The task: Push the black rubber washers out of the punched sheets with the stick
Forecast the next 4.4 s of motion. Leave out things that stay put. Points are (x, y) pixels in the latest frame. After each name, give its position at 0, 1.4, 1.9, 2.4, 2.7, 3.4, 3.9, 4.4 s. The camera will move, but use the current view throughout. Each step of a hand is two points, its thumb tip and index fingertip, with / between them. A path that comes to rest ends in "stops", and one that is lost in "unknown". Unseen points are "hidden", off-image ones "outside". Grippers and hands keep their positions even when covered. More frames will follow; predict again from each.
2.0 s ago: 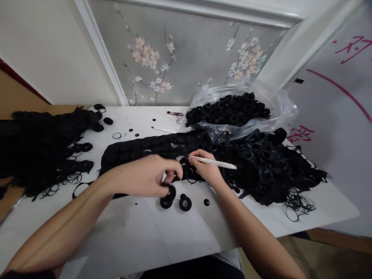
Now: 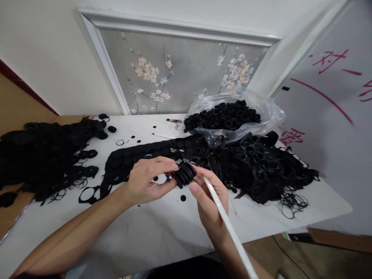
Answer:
white stick: (229, 226) (217, 233) (216, 232) (224, 229) (227, 227) (218, 213) (231, 208) (271, 210)
stack of black rubber washers: (184, 174) (185, 189) (182, 190) (182, 192) (184, 190) (179, 185) (193, 178) (230, 171)
left hand: (178, 175)/(181, 169) (172, 193)/(186, 171) (174, 188)/(183, 170) (172, 183)/(183, 171) (173, 186)/(183, 173) (176, 180)/(179, 182) (189, 177)/(187, 179) (224, 164)/(218, 164)
right hand: (189, 186)/(192, 168) (185, 205)/(197, 179) (182, 207)/(190, 178) (182, 211)/(189, 175) (183, 211)/(191, 174) (180, 194)/(181, 170) (197, 179)/(194, 168) (239, 171)/(235, 170)

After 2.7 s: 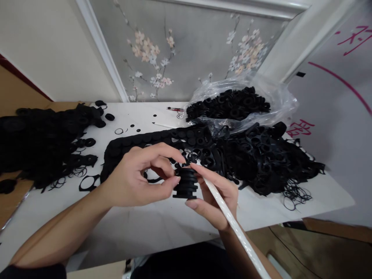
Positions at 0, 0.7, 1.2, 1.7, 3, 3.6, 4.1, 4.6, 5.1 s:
white stick: (234, 223) (221, 206) (234, 200) (276, 204) (307, 156) (306, 138) (254, 91) (222, 130) (203, 150)
stack of black rubber washers: (186, 183) (180, 176) (195, 170) (236, 162) (239, 127) (247, 105) hidden hidden hidden
left hand: (174, 178)/(186, 165) (176, 171)/(180, 173) (191, 168)/(188, 170) (229, 156)/(222, 155) unknown
right hand: (185, 204)/(194, 166) (181, 186)/(182, 161) (199, 171)/(196, 158) (245, 163)/(239, 162) (252, 126)/(240, 129) (255, 97)/(248, 101) (253, 80)/(263, 77) (204, 111)/(195, 120) (180, 149)/(182, 154)

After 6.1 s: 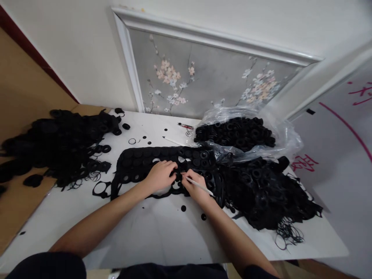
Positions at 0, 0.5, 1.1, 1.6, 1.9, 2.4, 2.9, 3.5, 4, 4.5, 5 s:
white stick: (199, 186) (193, 184) (203, 177) (210, 183) (219, 170) (189, 152) (191, 152) (190, 161) (181, 172) (183, 164) (210, 151)
punched black rubber sheet: (167, 167) (166, 169) (168, 170) (168, 169) (168, 171) (162, 174) stops
left hand: (174, 173)/(176, 171) (176, 172)/(178, 165) (173, 173)/(175, 169) (173, 175)/(175, 174) (168, 176)/(175, 175) (170, 167)/(172, 160) (171, 167)/(172, 160) stops
right hand: (184, 177)/(185, 182) (183, 175)/(183, 179) (183, 174)/(185, 177) (192, 169)/(191, 164) (197, 159)/(196, 155) (174, 161)/(173, 162) (175, 160)/(173, 162) (174, 164)/(171, 165) (174, 165)/(169, 163) (175, 161)/(170, 161) (192, 149)/(187, 148)

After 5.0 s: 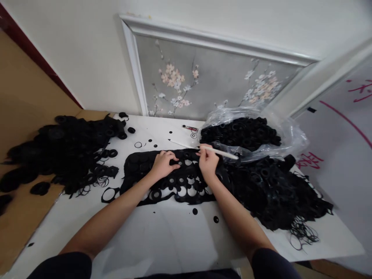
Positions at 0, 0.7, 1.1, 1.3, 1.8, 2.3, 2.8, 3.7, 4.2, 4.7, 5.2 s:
white stick: (219, 152) (200, 149) (191, 154) (191, 153) (188, 166) (181, 172) (204, 154) (197, 151) (202, 152) (195, 156) (195, 154)
left hand: (179, 166)/(178, 163) (171, 166)/(171, 163) (169, 166)/(171, 163) (169, 166)/(171, 163) (169, 166)/(171, 162) (169, 166)/(171, 162) (169, 166)/(170, 162) (174, 165)/(174, 165) (174, 164)/(176, 165) (173, 164)/(173, 167) (165, 160)/(164, 162)
right hand: (200, 150)/(195, 149) (183, 157)/(180, 157) (174, 163)/(172, 162) (175, 163)/(172, 162) (175, 166)/(170, 167) (175, 166)/(169, 165) (187, 152)/(182, 152) (179, 160)/(179, 161) (183, 156)/(182, 156) (179, 159)/(177, 160) (180, 159)/(177, 161)

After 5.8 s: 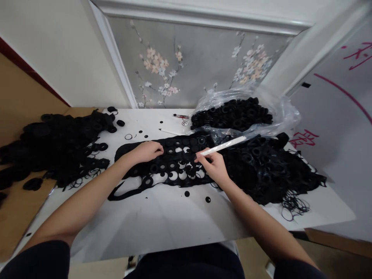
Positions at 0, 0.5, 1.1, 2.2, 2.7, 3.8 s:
white stick: (222, 146) (206, 170) (200, 170) (199, 167) (198, 168) (197, 173)
clear plastic bag of washers: (240, 115) (240, 115) (238, 113) (237, 105) (238, 98) (225, 115)
left hand: (162, 153)/(163, 155) (195, 138)/(197, 141) (216, 129)/(215, 126) (230, 68)/(229, 71) (255, 45)/(250, 48) (187, 91)/(180, 91)
right hand: (196, 154)/(195, 158) (184, 168)/(186, 170) (182, 171)/(182, 170) stops

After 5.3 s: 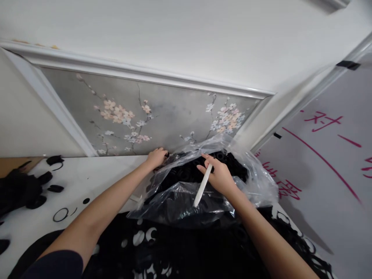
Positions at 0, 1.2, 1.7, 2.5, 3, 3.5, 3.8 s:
white stick: (203, 184) (202, 223) (212, 201) (223, 177) (245, 268) outside outside
clear plastic bag of washers: (201, 184) (221, 191) (222, 191) (225, 191) (220, 174) (219, 195) (219, 195)
left hand: (169, 155)/(168, 154) (176, 135)/(169, 131) unknown
right hand: (200, 167)/(208, 171) (205, 203)/(213, 207) unknown

